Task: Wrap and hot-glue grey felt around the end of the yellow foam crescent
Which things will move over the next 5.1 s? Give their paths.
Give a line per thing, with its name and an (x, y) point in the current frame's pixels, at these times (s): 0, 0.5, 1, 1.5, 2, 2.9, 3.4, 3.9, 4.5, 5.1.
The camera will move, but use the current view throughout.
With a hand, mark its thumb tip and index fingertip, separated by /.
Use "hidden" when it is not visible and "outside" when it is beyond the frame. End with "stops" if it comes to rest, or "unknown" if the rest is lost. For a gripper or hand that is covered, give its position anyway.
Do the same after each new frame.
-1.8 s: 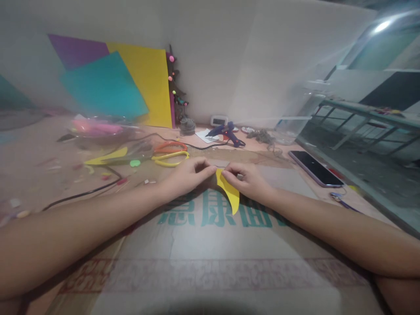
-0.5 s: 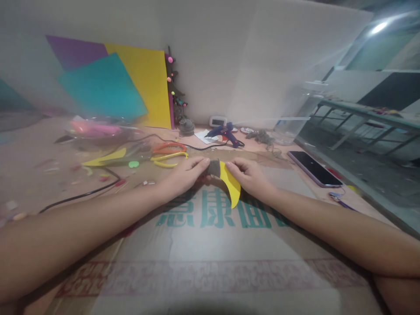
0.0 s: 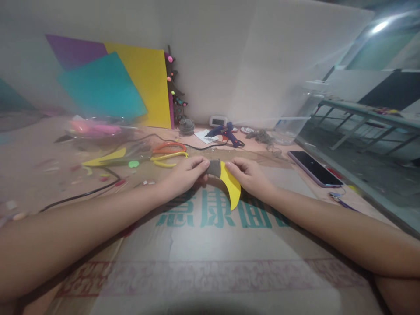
yellow foam crescent with grey wrapping: (225, 174) (224, 178) (226, 183) (226, 179) (228, 179) (229, 178) (227, 179) (229, 179) (232, 173) (235, 170)
left hand: (212, 163)/(206, 177) (213, 164)/(209, 170) (216, 170)/(212, 177) (213, 161)/(206, 176) (209, 159)/(205, 173) (210, 162)/(206, 173) (212, 163)/(207, 173) (212, 163)/(206, 173) (209, 161)/(206, 173) (210, 157)/(208, 168)
right hand: (226, 165)/(233, 175) (226, 163)/(223, 156) (223, 171)/(224, 177) (224, 167)/(225, 174) (225, 166)/(226, 174) (226, 165)/(228, 173) (225, 166)/(226, 174) (225, 165)/(226, 173) (229, 159)/(231, 168) (231, 156)/(234, 165)

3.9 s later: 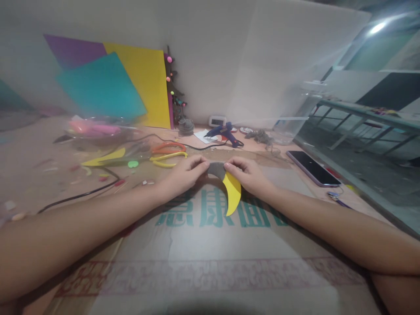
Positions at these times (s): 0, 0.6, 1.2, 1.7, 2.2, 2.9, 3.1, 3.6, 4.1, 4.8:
yellow foam crescent with grey wrapping: (228, 179) (231, 173) (234, 170) (234, 170) (232, 170) (226, 181) (226, 182) (227, 182) (220, 174) (221, 163)
left hand: (211, 163)/(206, 173) (208, 161)/(205, 173) (210, 157)/(207, 168) (210, 162)/(207, 158) (211, 162)/(207, 157) (213, 166)/(207, 177) (213, 167)/(209, 176) (216, 173)/(213, 176) (210, 158)/(209, 161) (213, 160)/(207, 171)
right hand: (224, 165)/(226, 173) (228, 159)/(230, 167) (230, 156)/(233, 165) (230, 156)/(232, 164) (229, 157)/(232, 166) (223, 165)/(224, 171) (223, 164)/(225, 171) (223, 164)/(225, 170) (221, 172)/(227, 181) (231, 165)/(232, 163)

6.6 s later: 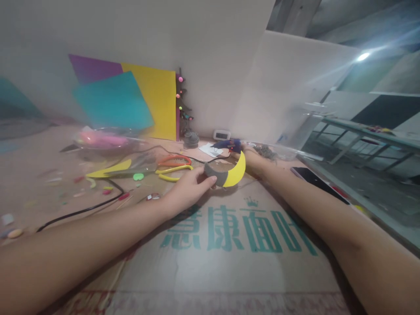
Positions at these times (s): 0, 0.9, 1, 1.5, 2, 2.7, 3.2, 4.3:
yellow foam crescent with grey wrapping: (230, 179) (223, 170) stops
blue hot glue gun: (230, 145) (257, 177) (257, 180) (253, 186) stops
left hand: (217, 178)/(214, 182) (212, 172)/(207, 180) stops
right hand: (226, 154)/(228, 148) (252, 182)/(251, 190) (250, 188)/(247, 190) (244, 194)/(244, 189) (245, 193)/(250, 191) stops

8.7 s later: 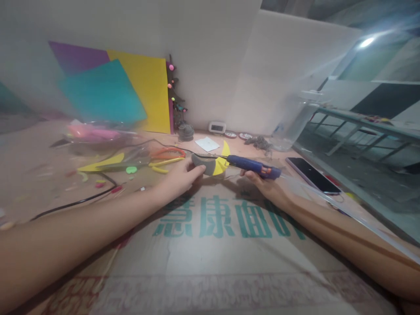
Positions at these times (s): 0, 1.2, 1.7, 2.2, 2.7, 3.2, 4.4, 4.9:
yellow foam crescent with grey wrapping: (219, 165) (217, 164) (220, 168) (220, 167) (213, 157) (204, 149) (179, 118) (66, 43)
blue hot glue gun: hidden (257, 155) (236, 127) (219, 136) (223, 137) stops
left hand: (206, 167)/(201, 175) (205, 166)/(199, 176) (207, 168)/(202, 174) (208, 168)/(205, 172) (202, 162)/(198, 168) (200, 161)/(198, 158) (196, 135)/(199, 145) (105, 70)/(93, 65)

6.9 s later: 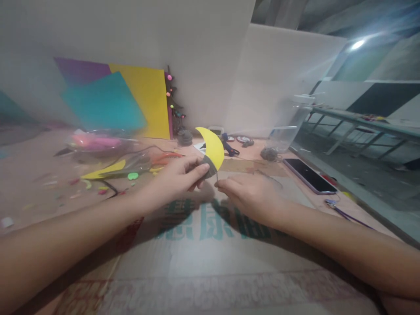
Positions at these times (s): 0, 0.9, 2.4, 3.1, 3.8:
yellow foam crescent with grey wrapping: (213, 156) (225, 180) (244, 240) (224, 166) (222, 171)
left hand: (210, 167)/(203, 181) (218, 188)/(209, 200) (231, 242)/(221, 256) (218, 179)/(209, 192) (215, 185)/(205, 197)
right hand: (226, 188)/(221, 192) (223, 215)/(221, 216) (228, 180)/(229, 183) (227, 172)/(221, 168) (215, 185)/(212, 185)

